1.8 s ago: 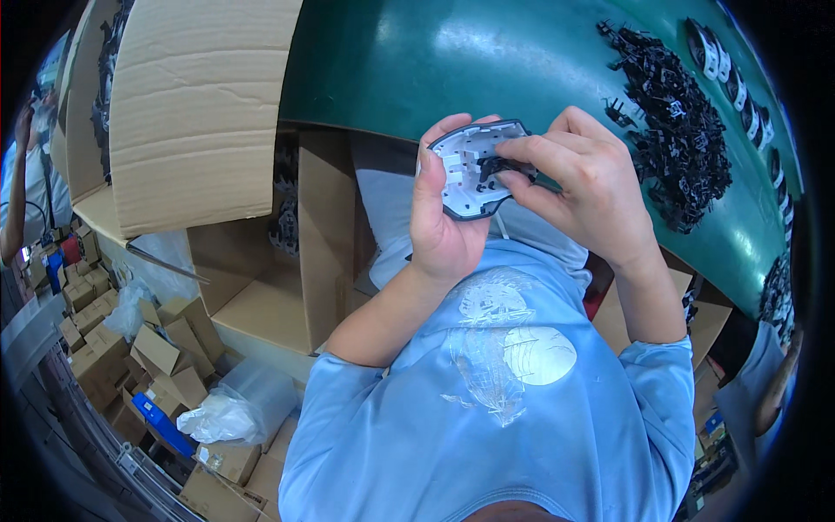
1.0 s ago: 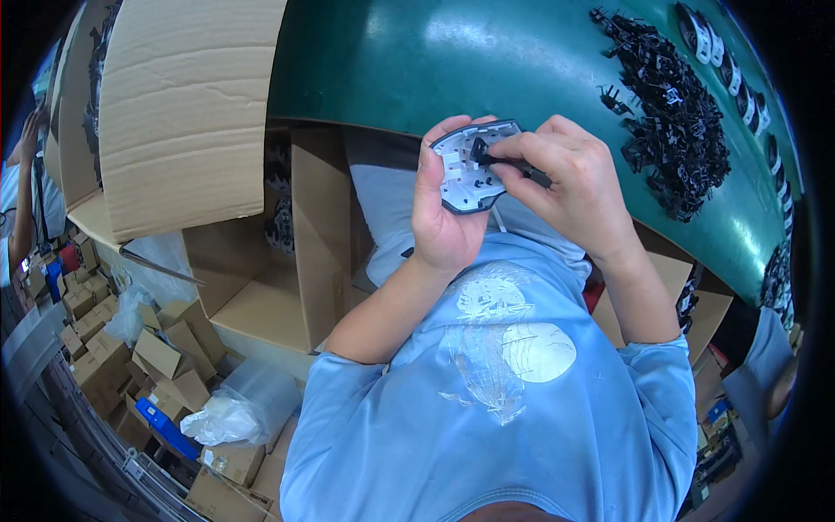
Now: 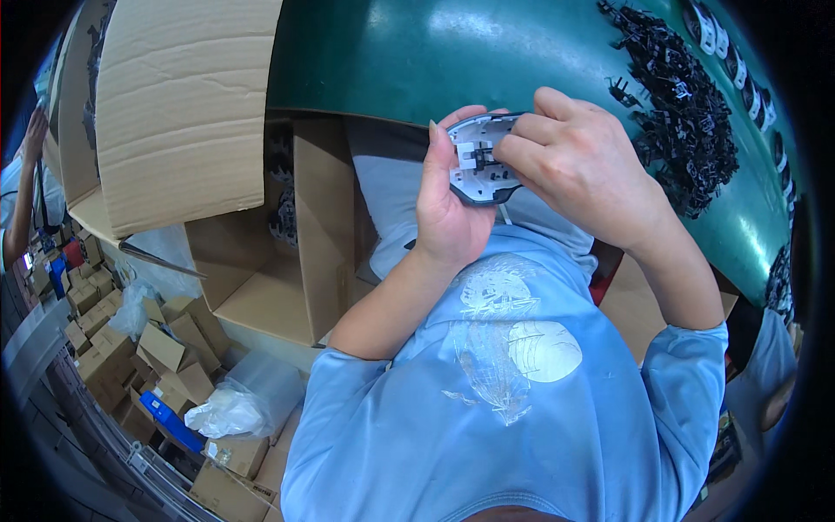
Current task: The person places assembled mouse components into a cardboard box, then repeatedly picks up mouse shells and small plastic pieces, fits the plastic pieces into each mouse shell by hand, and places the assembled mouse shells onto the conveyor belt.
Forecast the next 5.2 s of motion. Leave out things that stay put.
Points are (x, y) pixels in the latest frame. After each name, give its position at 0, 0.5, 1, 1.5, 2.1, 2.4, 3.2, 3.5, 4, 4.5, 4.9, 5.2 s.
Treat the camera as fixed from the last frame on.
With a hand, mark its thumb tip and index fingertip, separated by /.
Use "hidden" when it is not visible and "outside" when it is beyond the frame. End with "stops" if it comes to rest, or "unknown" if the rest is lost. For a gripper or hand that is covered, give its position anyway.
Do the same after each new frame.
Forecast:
white and black mouse shell: (483, 158) (472, 158) (460, 143) (432, 154) hidden hidden hidden hidden hidden hidden hidden hidden
white and black mouse shell: (699, 25) (699, 25) (699, 25) (699, 25) (683, 7) outside (528, 117) (515, 124) (512, 127) (507, 139) (509, 143) (482, 106)
small black plastic piece: (484, 157) (478, 156) (454, 148) hidden hidden hidden hidden hidden hidden hidden hidden hidden
small black plastic piece: (624, 93) (624, 93) (624, 93) (624, 93) (624, 93) (624, 93) (624, 93) (622, 101) (611, 91) (514, 139) (523, 139) (522, 107)
left hand: (410, 125)/(478, 102) (398, 125)/(470, 98) (398, 128)/(451, 92) (378, 134)/(413, 106) (242, 254)/(230, 257) (418, 207)/(391, 168) (431, 85)/(521, 99) (425, 91)/(513, 102) (451, 107)/(517, 104) (462, 104)/(527, 122) (463, 102)/(528, 120) (449, 105)/(494, 85)
right hand: (527, 164)/(527, 156) (513, 159)/(519, 147) (493, 149)/(487, 141) (465, 179)/(456, 164) (670, 4)/outside unknown

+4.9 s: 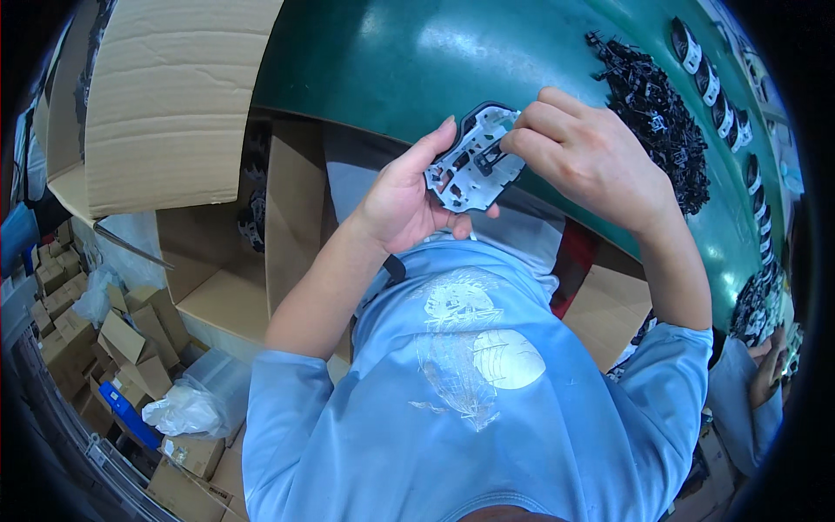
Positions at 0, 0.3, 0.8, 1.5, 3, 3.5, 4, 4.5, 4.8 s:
white and black mouse shell: (476, 159) (451, 121) (428, 117) (446, 126) (454, 213) (464, 213) (487, 210) (473, 213) (453, 200)
small black plastic piece: (491, 157) (491, 126) (433, 132) (439, 133) (466, 189) (472, 195) (499, 187) (481, 195) (465, 186)
left hand: (437, 117)/(499, 140) (424, 119)/(470, 103) (393, 175)/(379, 90) (342, 143)/(425, 101) (452, 120)/(514, 200) (457, 138)/(515, 194) (468, 177)/(497, 190) (461, 190)/(484, 182) (449, 203)/(455, 178)
right hand: (538, 160)/(524, 141) (529, 146)/(522, 128) (460, 157)/(467, 148) (461, 164)/(464, 141) (510, 206)/(497, 192) (523, 198)/(505, 149) (508, 193)/(490, 151) (494, 193)/(470, 163) (489, 187)/(455, 144)

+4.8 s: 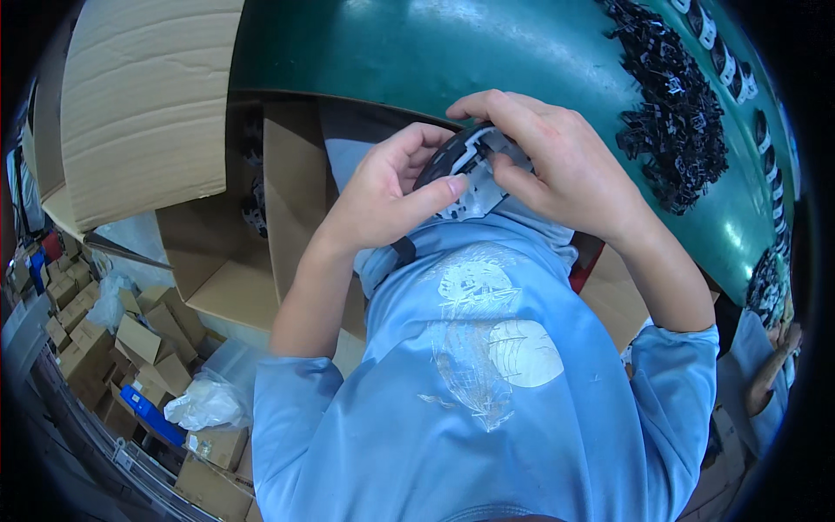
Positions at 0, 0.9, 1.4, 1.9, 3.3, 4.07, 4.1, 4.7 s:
white and black mouse shell: (467, 172) (436, 179) (246, 249) hidden hidden hidden hidden hidden
white and black mouse shell: (694, 6) (694, 6) (694, 6) outside (446, 44) (445, 70) (441, 72) (386, 65)
small black plastic piece: hidden hidden hidden hidden hidden (546, 11) (542, 11) (423, 74)
left hand: (461, 175)/(464, 148) (438, 180)/(427, 149) (238, 249)/(230, 243) (271, 238)/(262, 228) (382, 45)/(458, 27) (366, 76)/(438, 50) (366, 76)/(436, 49) (342, 116)/(373, 41)
right hand: (503, 156)/(463, 110) (463, 169)/(411, 130) (445, 195)/(419, 160) unknown

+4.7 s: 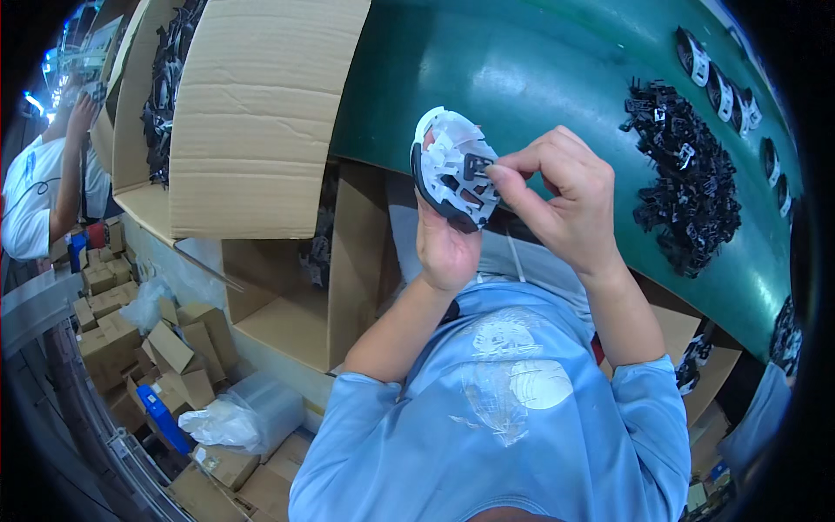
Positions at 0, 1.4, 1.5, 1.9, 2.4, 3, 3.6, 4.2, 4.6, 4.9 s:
white and black mouse shell: (454, 170) (495, 208) (493, 209) (490, 207) (482, 206) hidden hidden hidden hidden hidden
white and black mouse shell: (693, 57) (693, 57) (693, 57) (693, 57) (684, 51) (674, 43) (565, 38) (560, 123) (484, 121) (477, 122)
small black plastic piece: (478, 168) (494, 192) (497, 188) (502, 183) hidden hidden hidden hidden hidden hidden
small black plastic piece: hidden hidden hidden hidden hidden hidden hidden (621, 125) (581, 70) (540, 120)
left hand: (415, 195)/(440, 133) (488, 202)/(484, 177) (491, 202)/(484, 178) (495, 205)/(484, 178) (469, 207)/(460, 179) (293, 277)/(274, 277) (523, 199)/(525, 143) (558, 140)/(545, 84) (441, 114)/(498, 95) (437, 121)/(488, 100)
right hand: (498, 175)/(506, 167) (518, 196)/(507, 170) (519, 194)/(512, 165) (513, 183)/(516, 149) (490, 200)/(489, 154) (663, 31)/(682, 24) (588, 66)/(573, 22) (626, 132)/(623, 117) (571, 79)/(574, 67) (527, 133)/(545, 111)

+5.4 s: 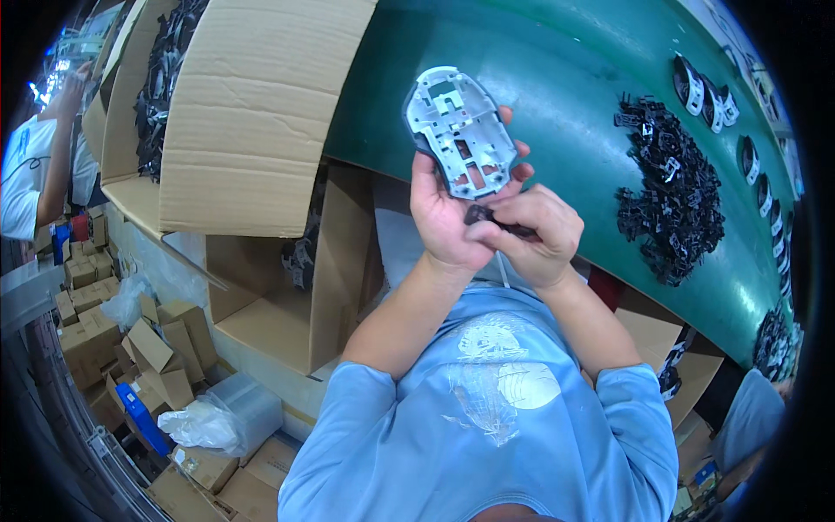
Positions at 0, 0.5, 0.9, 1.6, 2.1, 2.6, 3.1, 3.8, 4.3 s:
white and black mouse shell: (459, 133) (445, 141) (466, 168) (490, 174) (499, 186) (508, 209) (511, 208) (262, 282) hidden
white and black mouse shell: (688, 85) (688, 85) (688, 85) (688, 85) (688, 85) (688, 85) (688, 85) (672, 73) (676, 70)
small black plastic piece: (493, 219) (491, 181) (463, 173) (465, 189) (479, 187) (498, 198) (507, 199) hidden hidden
left hand: (416, 140)/(468, 99) (409, 163)/(438, 106) (456, 212)/(433, 133) (450, 211)/(464, 126) (400, 180)/(484, 149) (490, 211)/(488, 191) (497, 215)/(490, 191) (257, 279)/(254, 273) (287, 273)/(282, 261)
right hand: (472, 229)/(494, 210) (506, 196)/(512, 180) (489, 188)/(493, 177) (494, 212)/(492, 194) (519, 192)/(527, 112) (524, 201)/(510, 159) (526, 200)/(510, 155) (661, 70)/(669, 60) (663, 52)/(676, 47)

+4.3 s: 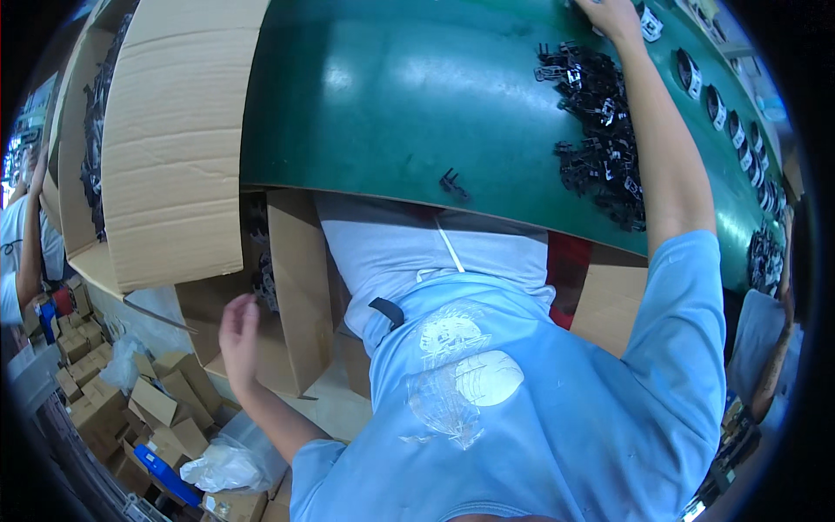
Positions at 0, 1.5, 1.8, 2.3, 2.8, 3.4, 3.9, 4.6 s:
white and black mouse shell: (594, 7) (415, 180) (412, 206) (333, 213) (328, 219) (335, 215) (357, 218) (405, 215)
small black plastic piece: (453, 184) (435, 136) (450, 108) (395, 141) (348, 221) (341, 218) (360, 217) (399, 212)
left hand: (254, 308)/(247, 297) (439, 209)/(381, 146) (396, 258)/(378, 149) (295, 275)/(323, 157) (257, 256)/(311, 164) (264, 234)/(313, 168) (273, 242)/(351, 166) (394, 231)/(380, 192)
right hand: outside (439, 146)/(427, 126) (448, 131)/(435, 114) (409, 152)/(398, 137) (382, 230)/(370, 216) (379, 236)/(372, 225) (387, 211)/(370, 159) (422, 208)/(406, 172)

